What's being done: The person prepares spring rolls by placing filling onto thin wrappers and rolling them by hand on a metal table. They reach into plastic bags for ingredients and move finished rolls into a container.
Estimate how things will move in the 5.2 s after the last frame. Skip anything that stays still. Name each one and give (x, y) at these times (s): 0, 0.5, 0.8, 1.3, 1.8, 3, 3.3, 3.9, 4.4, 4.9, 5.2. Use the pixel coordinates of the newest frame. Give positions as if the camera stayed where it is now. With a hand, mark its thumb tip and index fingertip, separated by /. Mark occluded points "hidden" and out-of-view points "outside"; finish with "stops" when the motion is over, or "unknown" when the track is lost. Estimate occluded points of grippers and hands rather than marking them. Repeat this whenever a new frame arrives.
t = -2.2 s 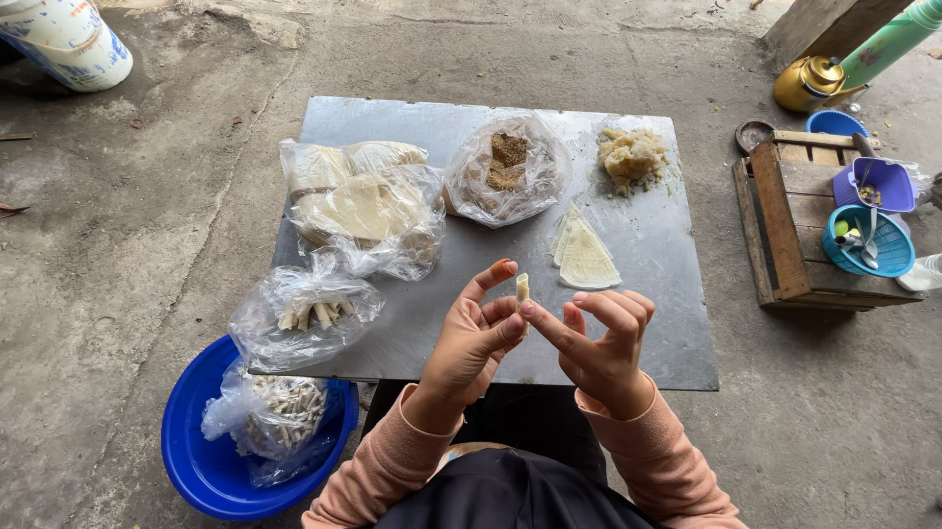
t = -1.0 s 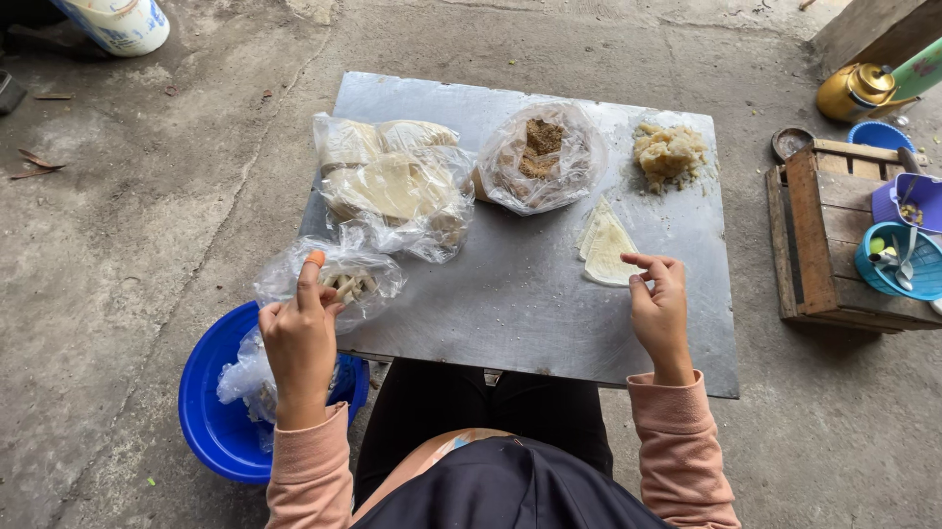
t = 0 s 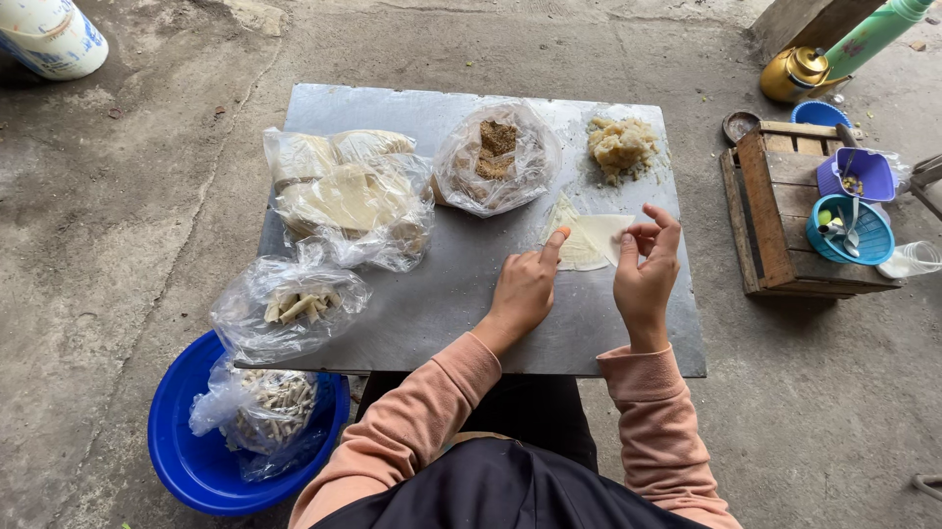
triangular spring roll wrapper: (603, 234) (504, 284) stops
small clear plastic spoon: hidden hidden hidden hidden hidden hidden (512, 145) (536, 158) (560, 219) (533, 284) (533, 292)
left hand: (549, 271)/(561, 227) (498, 281)/(479, 250) (492, 294)/(476, 256) (492, 292)/(462, 250) (487, 297)/(471, 261) stops
right hand: (629, 234)/(646, 207) (558, 262)/(550, 229) (548, 262)/(523, 246) (551, 257)/(524, 248) (542, 262)/(511, 250) (504, 168)/(516, 134) (519, 141)/(517, 140) (574, 147)/(557, 150) (620, 216)/(601, 217) (570, 279)/(557, 279) (565, 289)/(556, 289)

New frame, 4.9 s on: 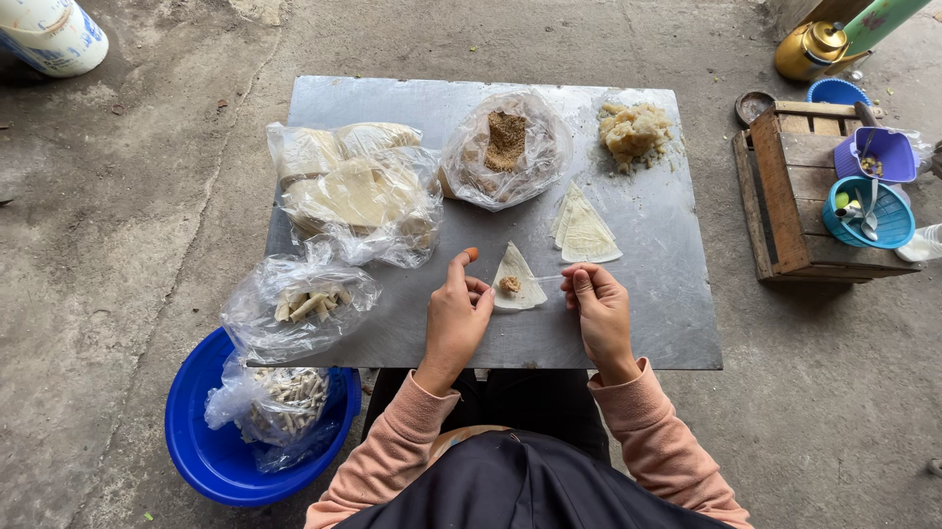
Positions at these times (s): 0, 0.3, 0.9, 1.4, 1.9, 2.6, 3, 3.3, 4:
small clear plastic spoon: (540, 278) (540, 286) (566, 248) (497, 157) hidden hidden hidden hidden hidden
left hand: (490, 291)/(473, 253) (489, 290)/(473, 253) (489, 284)/(474, 253) (499, 288)/(483, 253) (505, 288)/(486, 250) (505, 290)/(492, 249) (503, 307)/(511, 270) (505, 298)/(504, 266) (507, 295)/(496, 267)
right hand: (578, 272)/(565, 272) (574, 283)/(564, 283) (625, 247)/(607, 245) (503, 167)/(498, 151) (548, 297)/(540, 277) (516, 290)/(514, 282) (525, 302)/(512, 294) (514, 315)/(514, 298) (517, 294)/(516, 292)

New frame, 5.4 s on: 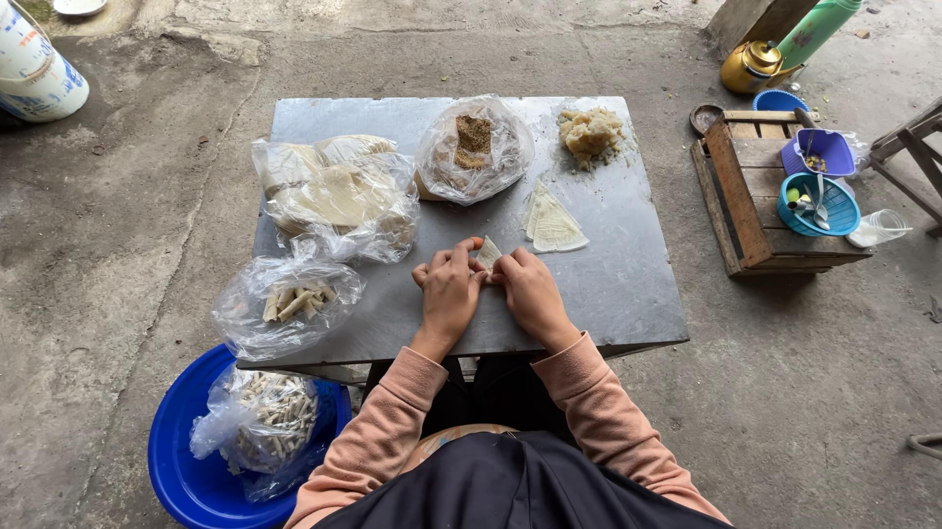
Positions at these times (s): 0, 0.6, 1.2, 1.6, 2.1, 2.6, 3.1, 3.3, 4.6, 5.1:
triangular spring roll wrapper: (555, 225) (555, 225) (555, 225) (555, 225) (555, 225) (555, 225) (555, 225) (555, 225) (538, 212) (485, 266)
left hand: (484, 274)/(480, 245) (484, 266)/(473, 235) (482, 260)/(466, 235) (483, 268)/(485, 238) (486, 261)/(485, 243) (483, 280)/(470, 259) (475, 233)/(463, 203) (494, 259)/(485, 225) (416, 286)/(402, 260) (467, 273)/(445, 247)
right hand: (493, 274)/(497, 273) (493, 269)/(504, 261) (495, 263)/(503, 258) (500, 272)/(499, 266) (495, 270)/(499, 263) (497, 279)/(503, 274) (500, 222)/(513, 219) (550, 221)/(552, 221) (514, 226)/(512, 222) (494, 191)/(513, 162)

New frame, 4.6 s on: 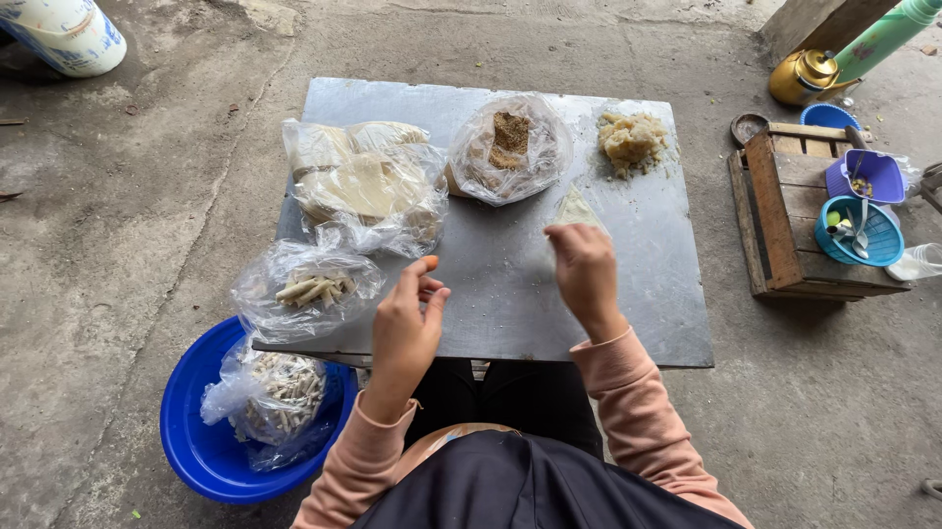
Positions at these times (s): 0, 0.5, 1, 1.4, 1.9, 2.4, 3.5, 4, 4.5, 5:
triangular spring roll wrapper: (575, 222) (517, 275) stops
small clear plastic spoon: hidden hidden (535, 150) (547, 152) (558, 264) (539, 281) hidden hidden hidden hidden
left hand: (444, 289)/(432, 262) (495, 278)/(475, 250) (493, 276)/(484, 245) (495, 278)/(480, 249) (493, 287)/(481, 254) (492, 285)/(480, 254) (502, 281)/(492, 249) stops
right hand: (549, 234)/(547, 230) (533, 198)/(555, 169) (557, 143)/(546, 147) (586, 140)/(568, 142) (605, 259)/(587, 260) (574, 281)/(561, 280) (549, 242)/(550, 217) (534, 284)/(532, 279) (540, 290)/(532, 278) (519, 283)/(514, 276)

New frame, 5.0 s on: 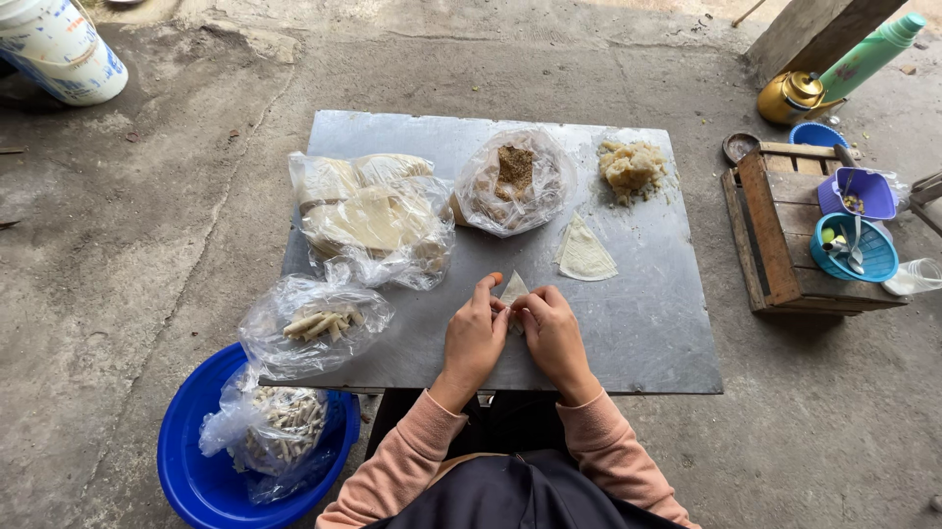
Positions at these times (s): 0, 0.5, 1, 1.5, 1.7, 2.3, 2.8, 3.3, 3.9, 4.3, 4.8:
triangular spring roll wrapper: (514, 297) (514, 296) (515, 296) (517, 293) (516, 293) (518, 292) (520, 289) (516, 286) (519, 280) (397, 307) hidden
triangular spring roll wrapper: (584, 253) (584, 253) (584, 253) (584, 253) (584, 253) (584, 253) (584, 253) (584, 253) (584, 253) (575, 247) (505, 288)
left hand: (506, 310)/(497, 276) (507, 312)/(510, 284) (506, 304)/(508, 271) (508, 302)/(498, 271) (510, 301)/(504, 269) (513, 295)/(510, 267) (512, 291)/(509, 266) (509, 285)/(483, 248) (521, 293)/(505, 240) (404, 320)/(376, 306) (326, 313)/(307, 289)
right hand: (521, 308)/(516, 301) (515, 325)/(511, 308) (515, 312)/(527, 302) (516, 306)/(525, 301) (517, 304)/(526, 297) (521, 299)/(527, 292) (520, 296)/(526, 289) (522, 285)/(536, 273) (566, 266)/(578, 249) (586, 247)/(587, 247) (486, 311)/(488, 304)

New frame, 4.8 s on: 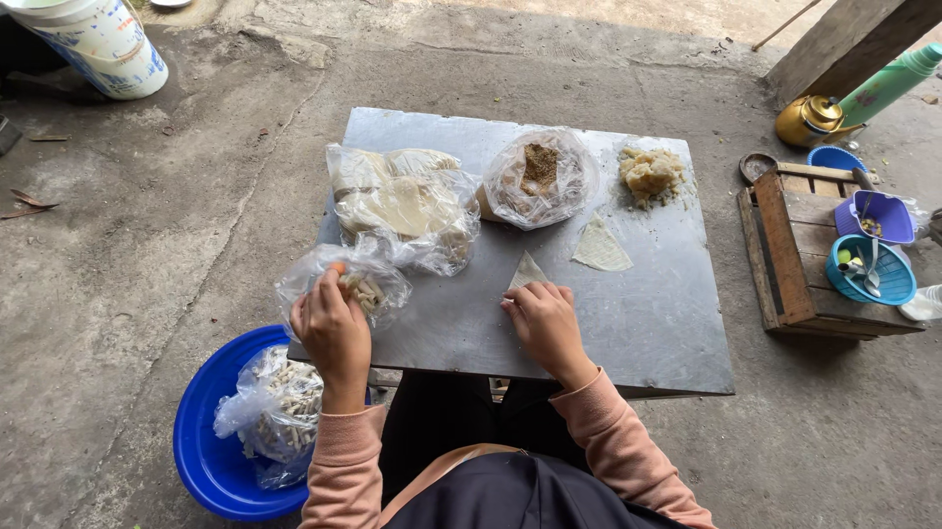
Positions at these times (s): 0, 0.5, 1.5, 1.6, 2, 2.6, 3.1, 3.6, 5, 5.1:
small clear plastic spoon: hidden hidden (546, 173) (549, 174) (565, 185) (550, 290) (538, 304) (574, 286) hidden hidden
left hand: (354, 294)/(339, 269) (340, 291)/(287, 255) (326, 299)/(254, 284) (361, 300)/(312, 275) (520, 297)/(495, 265) (501, 306)/(482, 271) (492, 304)/(474, 268) (505, 302)/(491, 267) (516, 306)/(512, 271) (516, 308)/(513, 272)
right hand: (506, 304)/(508, 297) (532, 215)/(531, 188) (561, 178)/(558, 175) (565, 180)/(559, 176) (596, 175)/(586, 170) (582, 291)/(571, 285) (560, 313)/(551, 302) (608, 296)/(599, 285) (547, 318)/(555, 315) (549, 315)/(554, 314)

